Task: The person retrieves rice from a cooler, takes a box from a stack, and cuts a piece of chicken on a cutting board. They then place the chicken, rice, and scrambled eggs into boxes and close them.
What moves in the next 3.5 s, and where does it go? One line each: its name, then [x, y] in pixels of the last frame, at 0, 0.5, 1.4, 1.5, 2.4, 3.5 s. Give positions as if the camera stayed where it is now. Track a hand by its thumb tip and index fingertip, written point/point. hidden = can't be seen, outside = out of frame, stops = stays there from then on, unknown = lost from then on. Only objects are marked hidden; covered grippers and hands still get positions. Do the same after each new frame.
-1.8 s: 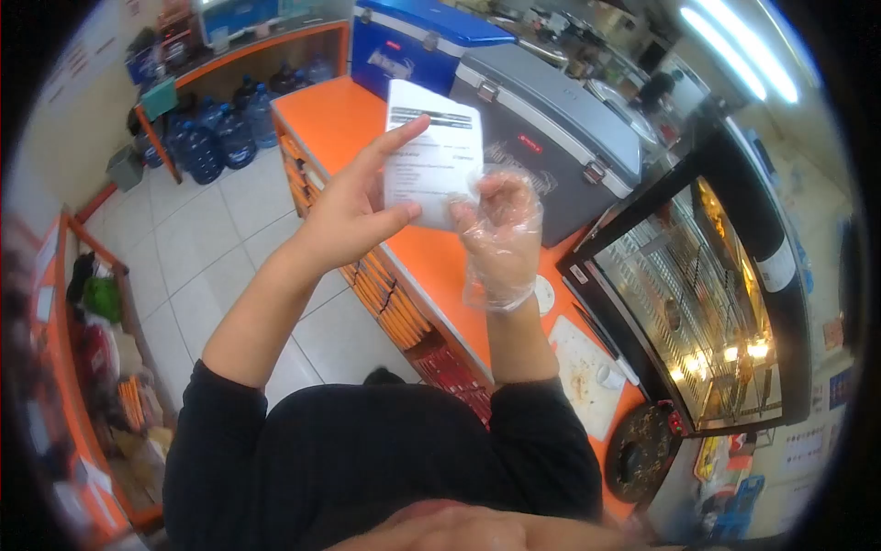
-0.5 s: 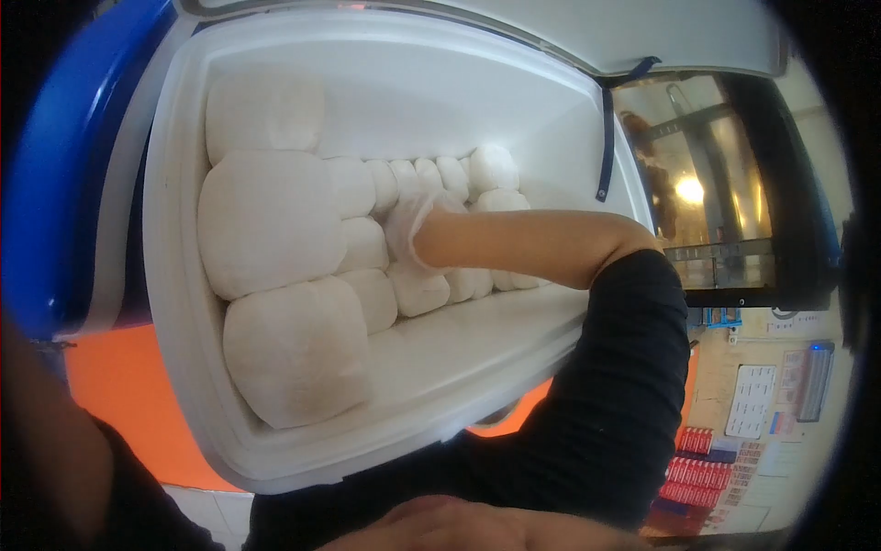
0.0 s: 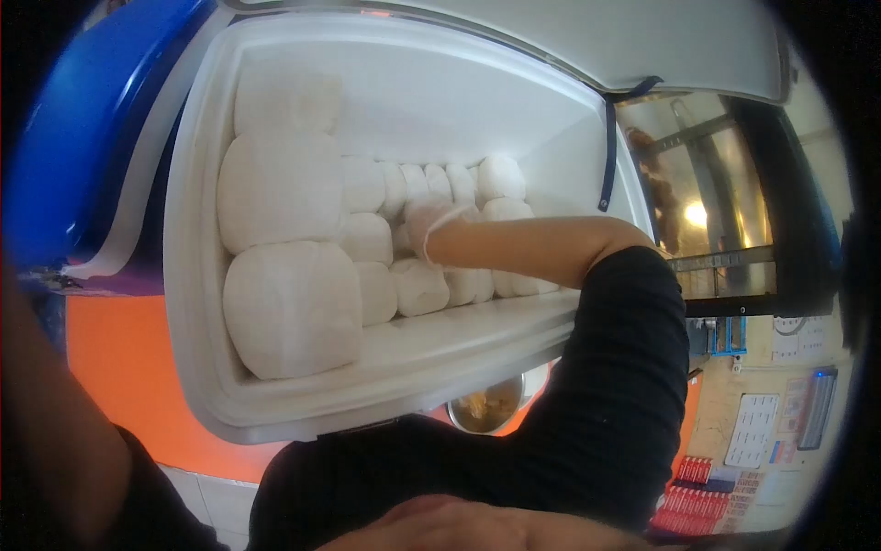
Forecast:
plain white wrapped rice portion: hidden [557, 485] [284, 441] [284, 441] [284, 441] [428, 526]

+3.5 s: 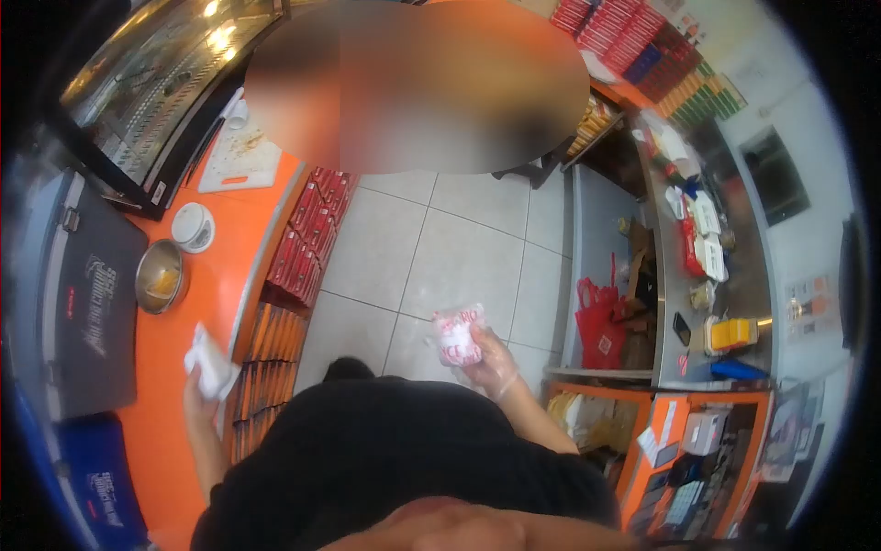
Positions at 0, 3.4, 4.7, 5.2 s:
right hand: [474, 318]/[449, 308] [642, 62]/[641, 61] [653, 51]/[654, 63] [654, 57]/[656, 69]

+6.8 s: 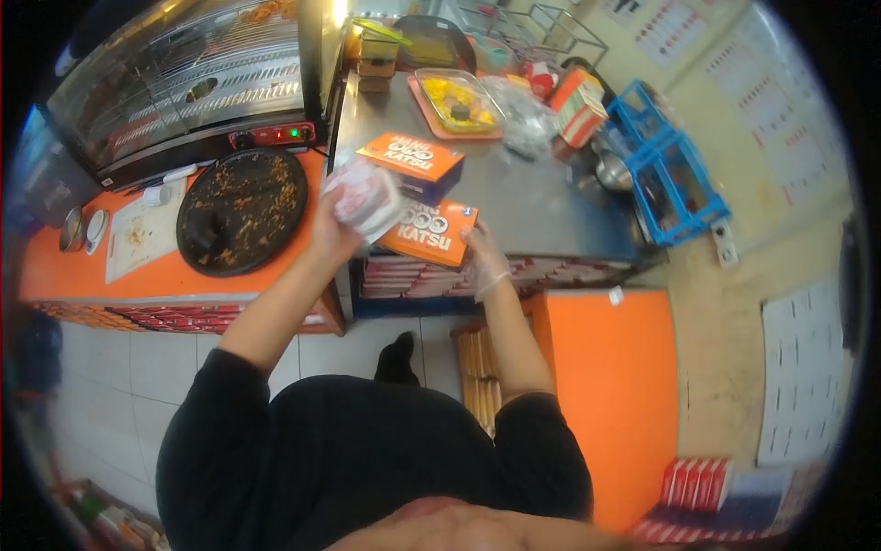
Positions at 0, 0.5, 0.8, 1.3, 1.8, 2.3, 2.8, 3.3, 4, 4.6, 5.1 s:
white paper order receipt: [379, 223] [325, 164] [312, 166] [357, 152] [373, 159] [380, 168] [442, 160] [401, 147] [405, 123] [365, 156] [404, 178]
plain white wrapped rice portion: [381, 211] [352, 189] [347, 187] [388, 178] [402, 187] [416, 195] [437, 188] [415, 171] [448, 188] [483, 187] [526, 199]
rice portion in red-printed wrapper: [358, 191] [316, 197] [315, 200] [353, 188] [366, 195] [389, 198] [482, 113] [482, 175] stops
orange and blue Mang Katsu box: [429, 231] [435, 202] [467, 198] [493, 199] [519, 195] [495, 169] stops
orange and blue Mang Katsu box: [410, 164] [410, 164] [410, 164] [410, 164] [410, 164] [410, 164] [410, 164] [410, 164] [399, 136] [401, 179] [416, 207]
left hand: [342, 183]/[365, 173] [303, 187]/[316, 177] [305, 189]/[313, 182] [348, 171]/[355, 168] [360, 180]/[368, 177] [390, 180]/[392, 182] [437, 174]/[437, 172] [414, 164]/[413, 162] [371, 132]/[397, 130] [399, 198]/[377, 163] [415, 228]/[412, 189]
right hand: [462, 232]/[472, 217] [444, 194]/[432, 166] [500, 153]/[462, 170] [520, 189]/[492, 148] [552, 134]/[529, 132] [484, 143]/[466, 112] [495, 119]/[475, 93] [446, 156]/[446, 138] [458, 173]/[446, 174] [493, 169]/[477, 168] [541, 181]/[525, 175]

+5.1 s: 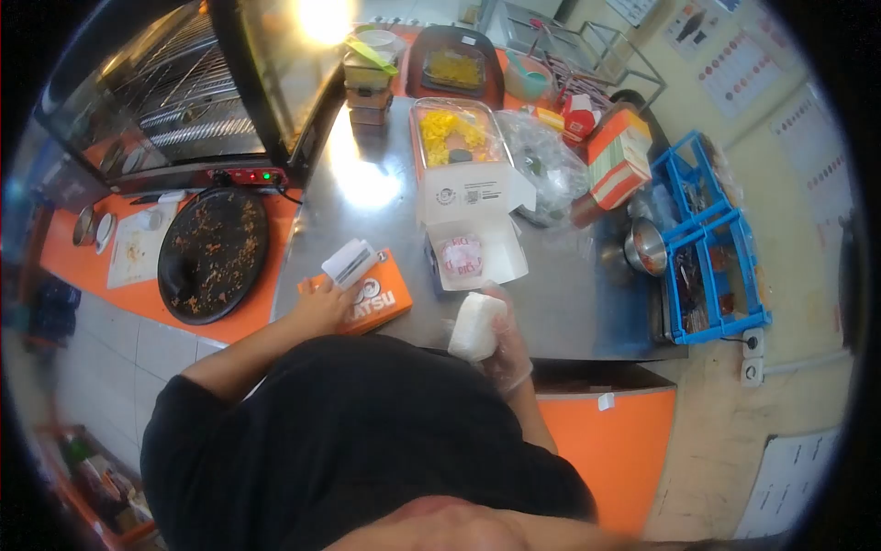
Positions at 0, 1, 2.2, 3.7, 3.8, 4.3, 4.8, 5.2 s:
white paper order receipt: [350, 263] [162, 185] [101, 244] [125, 215] [120, 203] [108, 215] [122, 203] [86, 200]
orange and blue Mang Katsu box: [363, 295] [375, 264] [364, 272] stops
breaded chicken cutlet: hidden hidden [129, 62] [128, 267] stops
white-handled kitchen knife: [156, 199] [156, 199] [156, 199] [131, 266] [121, 264] [118, 280] [125, 259] [137, 230]
left hand: [352, 324]/[358, 277] [159, 194]/[161, 197] [105, 245]/[104, 251] [119, 234]/[126, 222] [114, 230]/[121, 217] [104, 240]/[109, 224] [118, 226]/[123, 210] [88, 212]/[88, 203]
right hand: [498, 310]/[490, 287] [321, 249]/[326, 238] [130, 65]/[127, 57] [124, 275]/[129, 274] [113, 272]/[119, 271] [112, 285]/[117, 285] [116, 266]/[122, 268] [129, 242]/[140, 241]

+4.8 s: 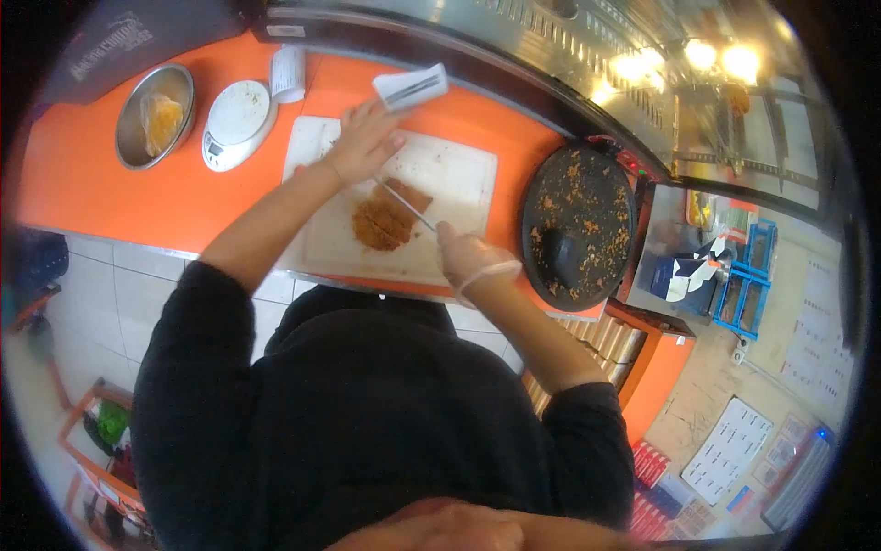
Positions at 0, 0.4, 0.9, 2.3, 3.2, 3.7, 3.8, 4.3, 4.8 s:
white paper order receipt: [410, 88] [302, 56] [350, 171] [699, 262] [616, 231] [454, 148] [493, 47] [320, 153] [163, 224]
breaded chicken cutlet: [390, 215] [390, 215] [382, 212] [682, 270] hidden hidden hidden hidden hidden
breaded chicken cutlet: hidden hidden hidden hidden hidden hidden hidden [796, 205] [402, 217]
white-handled kitchen knife: [410, 208] [419, 146] [442, 163] [442, 163] [442, 163] [442, 163] [442, 163] [442, 163] [417, 147]
left hand: [401, 140]/[412, 104] [316, 96]/[311, 67] [338, 208]/[263, 109] [683, 274]/[716, 229] [595, 242]/[622, 224] [444, 171]/[443, 132] [507, 104]/[506, 51] [344, 179]/[316, 141] [188, 246]/[170, 214]
right hand: [446, 245]/[447, 242] [461, 190]/[469, 185] [381, 221]/[384, 190] [689, 267]/[696, 259] [756, 149]/[755, 135] unknown

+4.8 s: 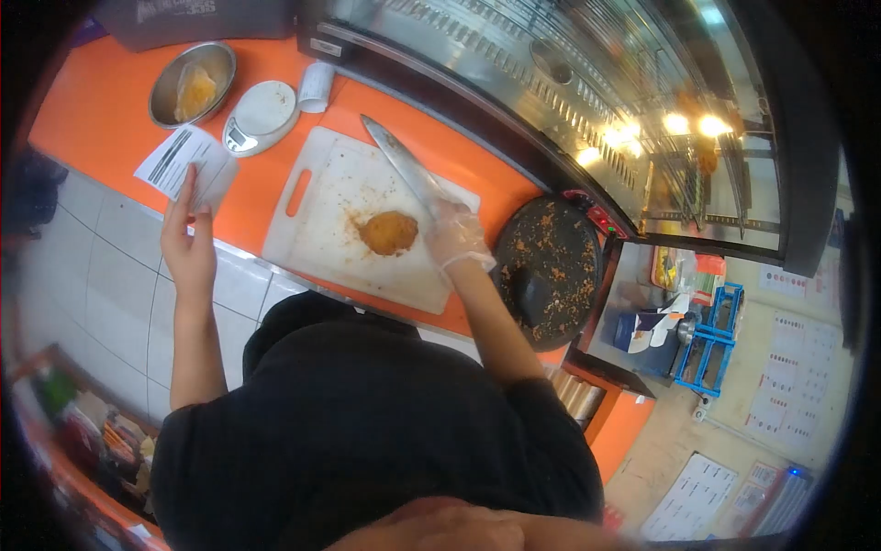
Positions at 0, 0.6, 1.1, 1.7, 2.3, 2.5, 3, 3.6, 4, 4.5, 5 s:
white paper order receipt: [189, 168] [438, 147] [436, 136] [448, 138] [461, 141] [383, 117] [347, 168] hidden hidden hidden [701, 283]
orange and blue Mang Katsu box: [666, 328] [666, 328] [666, 328] [666, 328] [666, 328] [666, 328] [666, 328] [666, 328] [666, 328] [659, 330] [693, 333]
breaded chicken cutlet: [388, 231] [388, 231] [388, 231] [388, 231] [388, 231] [388, 231] [389, 227] [674, 379] [665, 324] stops
white-handled kitchen knife: [413, 176] [401, 235] [387, 237] [370, 238] [413, 235] [424, 188] [442, 172] hidden hidden hidden hidden
left hand: [204, 197]/[198, 161] [425, 184]/[444, 159] [429, 174]/[439, 150] unknown
right hand: [427, 218]/[430, 204] [411, 269]/[414, 270] [398, 277]/[402, 277] [386, 278]/[387, 279] [424, 276]/[424, 271] [444, 227]/[443, 212] [387, 239]/[396, 223] [680, 371]/[680, 364] [677, 322]/[672, 325] [669, 320]/[667, 322] [686, 279]/[685, 270]

